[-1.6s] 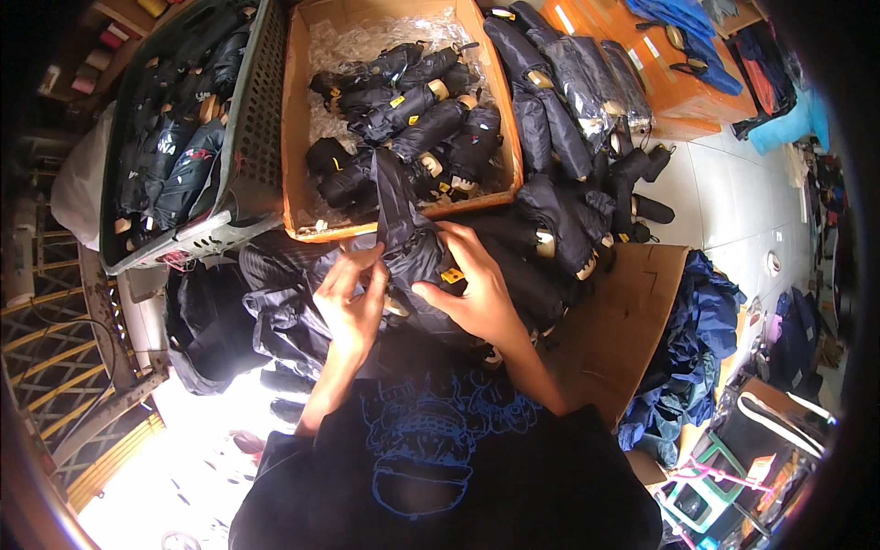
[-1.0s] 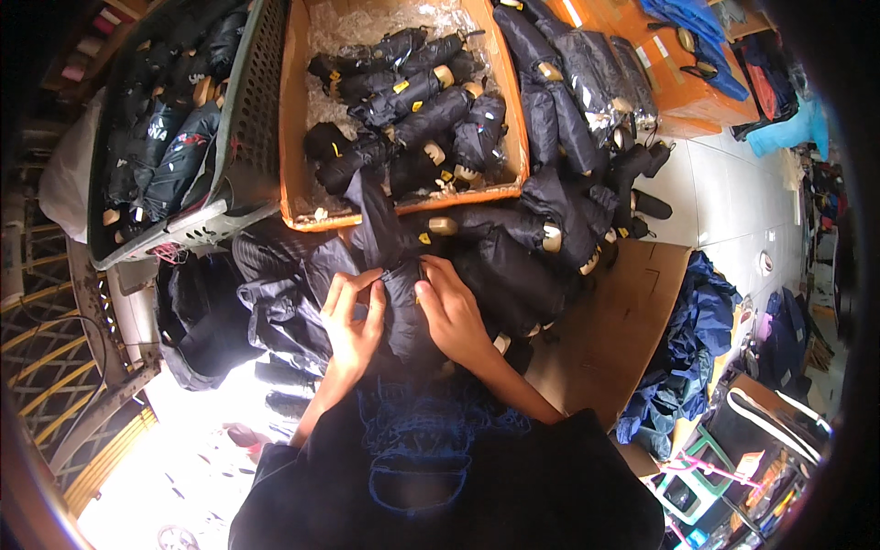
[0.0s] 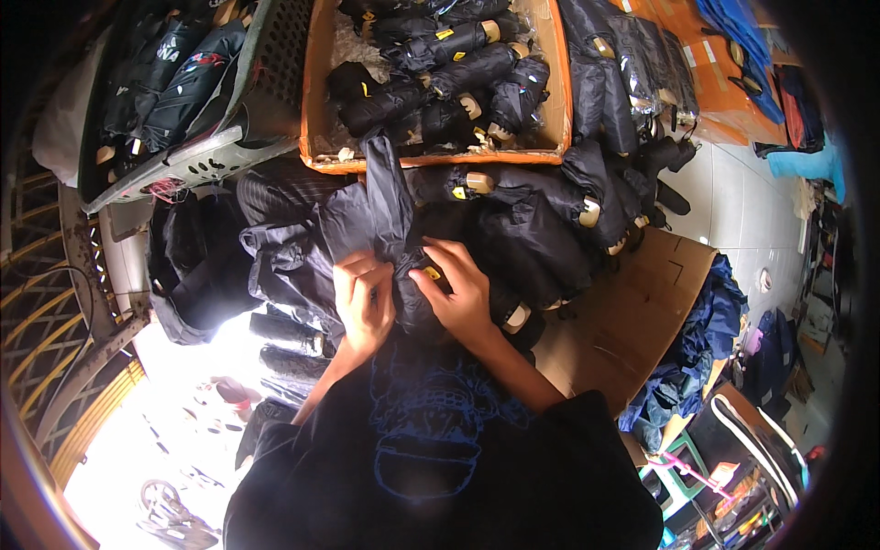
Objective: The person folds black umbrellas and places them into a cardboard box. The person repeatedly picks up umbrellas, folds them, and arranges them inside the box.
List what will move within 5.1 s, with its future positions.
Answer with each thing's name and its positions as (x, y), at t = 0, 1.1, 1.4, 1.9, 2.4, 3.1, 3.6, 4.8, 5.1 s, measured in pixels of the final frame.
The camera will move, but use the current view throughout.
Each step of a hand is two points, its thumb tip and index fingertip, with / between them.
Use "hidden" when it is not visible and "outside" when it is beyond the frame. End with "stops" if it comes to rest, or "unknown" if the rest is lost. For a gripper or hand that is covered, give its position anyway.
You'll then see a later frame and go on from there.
black folded umbrella: (417, 289) (418, 303) (406, 282) (402, 252) (403, 218) (380, 182) (397, 179) (428, 161) (427, 151)
black umbrella sleeve: (389, 199) (394, 216) (379, 195) (368, 182) (381, 160) (338, 131) (350, 108) (393, 101) (410, 102)
left hand: (382, 270)/(384, 267) (405, 279)/(395, 252) (368, 244)/(404, 210) (412, 246)/(417, 215) (439, 255)/(442, 215) (431, 199)/(383, 125) (409, 186)/(379, 121) (473, 169)/(446, 96) (483, 198)/(475, 156)
right hand: (414, 273)/(427, 247) (415, 276)/(404, 265) (411, 264)/(395, 254) (413, 250)/(401, 231) (419, 245)/(407, 230) (402, 241)/(420, 202) (431, 219)/(419, 191) (447, 224)/(471, 177) (444, 222)/(466, 175)

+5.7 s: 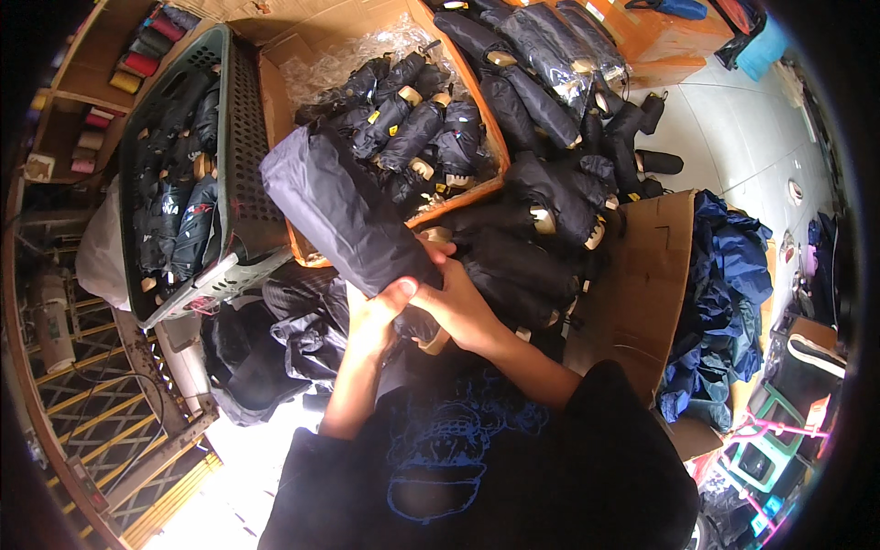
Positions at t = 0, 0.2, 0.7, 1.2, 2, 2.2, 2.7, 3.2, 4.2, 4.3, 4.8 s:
black folded umbrella: (369, 245) (336, 236) (352, 232) (377, 232) (578, 159) stops
black umbrella sleeve: (346, 214) (309, 213) (340, 221) (369, 223) (578, 159) stops
black folded umbrella: (413, 135) (413, 135) (413, 135) (413, 135) (413, 135) (413, 135) (413, 135) (407, 137) (472, 305) (471, 305) (458, 301)
black umbrella sleeve: hidden hidden hidden hidden (360, 321) (360, 321) (356, 313) (296, 308) (392, 225) (393, 222) (385, 233)
left hand: (409, 280)/(406, 233) (369, 272)/(379, 214) (371, 285)/(377, 219) (419, 268)/(398, 240) (353, 302)/(342, 281) (371, 310)/(350, 277) (346, 306)/(331, 299) (296, 317)/(288, 314) (415, 276)/(417, 249) (410, 268)/(405, 249) (417, 277)/(411, 270)
right hand: (396, 287)/(395, 250) (397, 298)/(385, 280) (393, 294)/(392, 255) (401, 312)/(400, 250) (594, 182)/(605, 153) (592, 172)/(604, 145) (422, 150)/(411, 135) (416, 148)/(396, 126) (465, 270)/(446, 260) (464, 271)/(445, 259) (446, 278)/(452, 247)

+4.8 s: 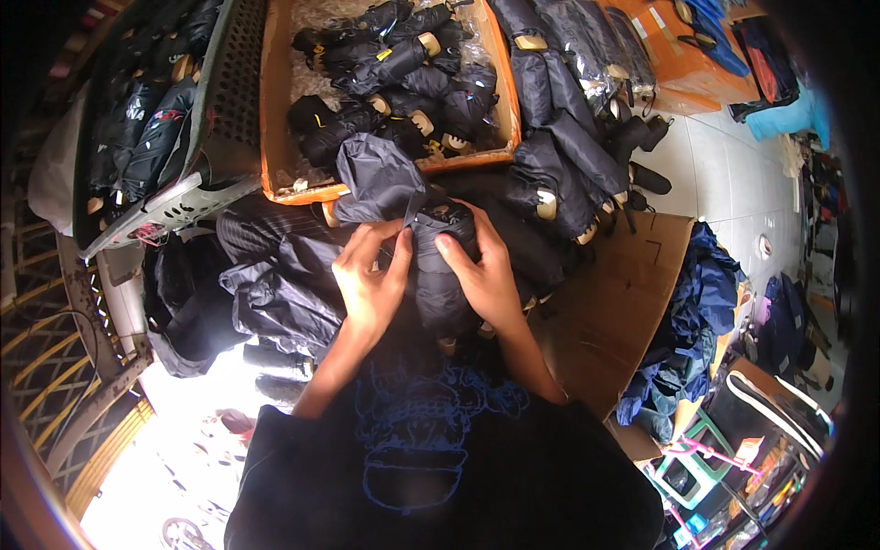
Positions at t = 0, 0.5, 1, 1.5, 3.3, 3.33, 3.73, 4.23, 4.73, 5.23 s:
black folded umbrella: (441, 268) (388, 301) (380, 312) (381, 309) (363, 309) (361, 309) (347, 268) (338, 259) (347, 248) (375, 232)
black umbrella sleeve: (380, 179) (338, 221) (339, 231) (349, 237) (310, 265) (309, 265) (268, 204) (284, 176) (298, 170) (337, 146)
left hand: (403, 234)/(399, 225) (352, 277)/(348, 274) (346, 298)/(343, 295) (350, 290)/(348, 295) (351, 301)/(349, 269) (352, 300)/(351, 267) (320, 251)/(323, 211) (341, 247)/(349, 201) (362, 268)/(374, 221) (403, 230)/(397, 198)
right hand: (436, 242)/(446, 209) (370, 300)/(397, 238) (368, 310)/(386, 263) (370, 300)/(386, 261) (351, 338)/(362, 281) (349, 337)/(360, 276) (351, 318)/(369, 247) (360, 266)/(347, 263) (365, 279)/(365, 249) (381, 269)/(387, 220)

